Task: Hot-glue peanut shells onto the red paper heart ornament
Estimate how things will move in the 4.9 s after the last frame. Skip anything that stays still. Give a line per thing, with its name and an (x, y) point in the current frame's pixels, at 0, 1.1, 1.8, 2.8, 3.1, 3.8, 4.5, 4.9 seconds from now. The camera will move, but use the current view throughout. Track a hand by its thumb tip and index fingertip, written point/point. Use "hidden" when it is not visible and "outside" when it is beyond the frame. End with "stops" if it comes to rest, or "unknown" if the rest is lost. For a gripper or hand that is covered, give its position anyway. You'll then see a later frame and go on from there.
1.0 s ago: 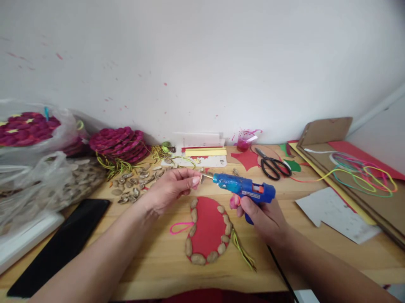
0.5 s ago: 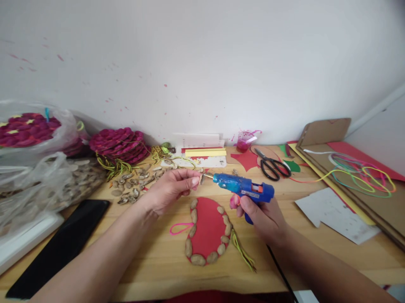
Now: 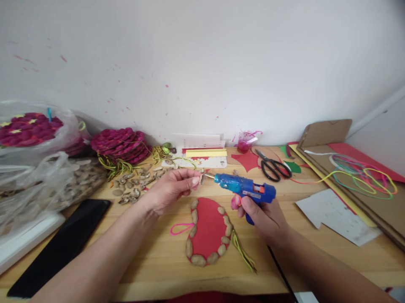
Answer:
blue hot glue gun: (247, 189) (245, 194) (244, 194) (245, 193) (246, 190) (235, 185) stops
peanut shell half: (201, 178) (197, 175) (197, 176) (197, 175) (198, 174) (204, 198) stops
left hand: (202, 181)/(200, 178) (198, 176)/(194, 175) (198, 177)/(195, 174) (197, 177)/(194, 176) (197, 176)/(193, 176) (199, 198)/(201, 200) (202, 200)/(199, 206) (202, 199)/(198, 206)
right hand: (242, 196)/(235, 206) (239, 203)/(233, 212) (237, 204)/(233, 211) (239, 201)/(236, 210) (239, 197)/(235, 207) (228, 185)/(226, 198) (226, 189)/(225, 206) (226, 189)/(225, 206)

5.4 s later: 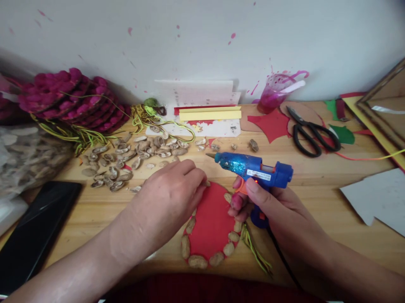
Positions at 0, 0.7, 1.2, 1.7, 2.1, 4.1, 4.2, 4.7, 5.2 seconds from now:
blue hot glue gun: (255, 172) (255, 172) (256, 172) (255, 172) (254, 171) hidden hidden (265, 162) (261, 163)
peanut shell half: (208, 183) (207, 183) (203, 183) (206, 183) (206, 183) hidden hidden (194, 189) (194, 189)
left hand: (201, 185)/(197, 193) (202, 185)/(199, 190) (187, 172)/(189, 177) (201, 180)/(205, 183) (199, 180)/(200, 190) (202, 181)/(203, 187) (202, 181)/(202, 187) (165, 150)/(168, 154) (124, 167)/(131, 163)

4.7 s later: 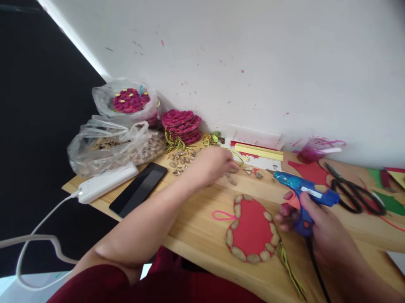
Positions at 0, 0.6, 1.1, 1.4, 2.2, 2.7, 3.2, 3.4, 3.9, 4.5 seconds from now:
peanut shell half: hidden hidden hidden (227, 187) (238, 187) (257, 207) stops
left hand: (230, 166)/(228, 169) (196, 168)/(199, 167) (204, 168)/(206, 168) (221, 187)/(225, 186) (231, 185)/(233, 187) (250, 202)/(252, 204) (247, 191)/(243, 195) (249, 194)/(248, 199) (245, 197)/(248, 201) (246, 199)/(248, 204)
right hand: (291, 191)/(288, 200) (298, 193)/(287, 199) (300, 191)/(286, 200) (301, 193)/(289, 201) (302, 194)/(289, 203) (305, 192)/(291, 202) (306, 193)/(291, 203) (307, 192)/(290, 203) (308, 193)/(292, 204) (315, 192)/(297, 203)

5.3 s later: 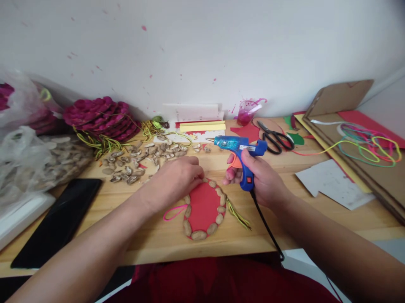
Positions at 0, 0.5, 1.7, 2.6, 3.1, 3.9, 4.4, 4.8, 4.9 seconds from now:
blue hot glue gun: (243, 149) (255, 155) (250, 161) (245, 170) (244, 171) (245, 170) (239, 159) (234, 159) (233, 160)
peanut shell half: (205, 179) (199, 151) (196, 151) (193, 147) (193, 148) (192, 148) (196, 153) (206, 179) (205, 180)
left hand: (201, 177)/(201, 181) (200, 155)/(196, 155) (196, 154)/(194, 155) (192, 151)/(188, 152) (193, 153)/(189, 151) (192, 152)/(188, 153) (197, 159)/(194, 157) (197, 173)/(202, 180) (198, 174)/(202, 180)
right hand: (242, 148)/(231, 161) (248, 160)/(234, 168) (240, 167)/(235, 182) (236, 177)/(231, 186) (233, 178)/(230, 189) (235, 178)/(234, 190) (232, 163)/(228, 180) (222, 165)/(226, 181) (221, 165)/(225, 182)

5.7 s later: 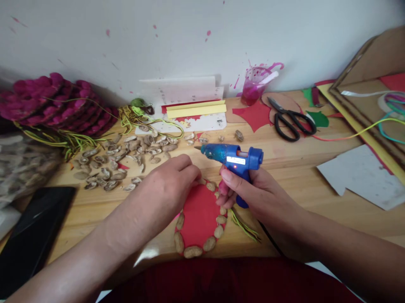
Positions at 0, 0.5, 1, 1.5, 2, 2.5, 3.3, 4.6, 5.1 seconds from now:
blue hot glue gun: (234, 160) (233, 160) (233, 160) (232, 160) (232, 160) (232, 160) (232, 161) (250, 142) (254, 141)
peanut shell half: (202, 181) (202, 181) (202, 181) (199, 179) (203, 180) (203, 181) hidden (190, 188) hidden
left hand: (192, 180)/(194, 188) (191, 180)/(193, 188) (193, 179)/(197, 183) (190, 177)/(198, 179) (196, 174)/(201, 178) (195, 174)/(199, 181) (195, 173)/(199, 182) (184, 190)/(191, 175) (200, 196)/(221, 184)
right hand: (219, 170)/(222, 187) (218, 171)/(222, 187) (217, 172)/(222, 186) (216, 171)/(222, 185) (217, 171)/(221, 184) (216, 171)/(220, 184) (216, 171)/(222, 186) (239, 149)/(234, 152) (241, 146)/(236, 154)

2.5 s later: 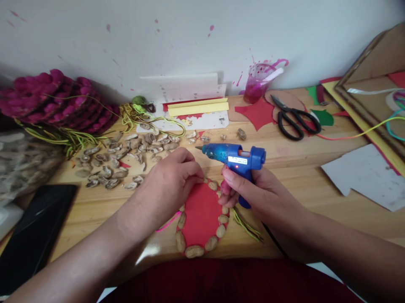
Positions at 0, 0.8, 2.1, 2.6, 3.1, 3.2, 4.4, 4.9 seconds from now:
blue hot glue gun: (235, 159) (235, 160) (254, 140) (258, 139) (254, 139) (253, 140) (250, 144) (255, 140)
red paper heart ornament: (201, 216) (201, 216) (202, 216) (206, 222) (210, 224) (211, 223) (197, 206) (199, 208)
peanut shell half: (205, 180) hidden (192, 187) hidden hidden hidden hidden (198, 223)
left hand: (197, 173)/(201, 180) (197, 172)/(201, 181) (186, 189)/(193, 174) (202, 195)/(223, 184) (211, 210)/(225, 188) (210, 211)/(224, 188) (185, 184)/(208, 155) (178, 167)/(181, 164)
right hand: (219, 170)/(223, 183) (219, 170)/(225, 186) (243, 147)/(237, 151) (245, 145)/(239, 152) (240, 148)/(237, 155) (239, 149)/(237, 154) (237, 152)/(236, 155) (237, 148)/(238, 151)

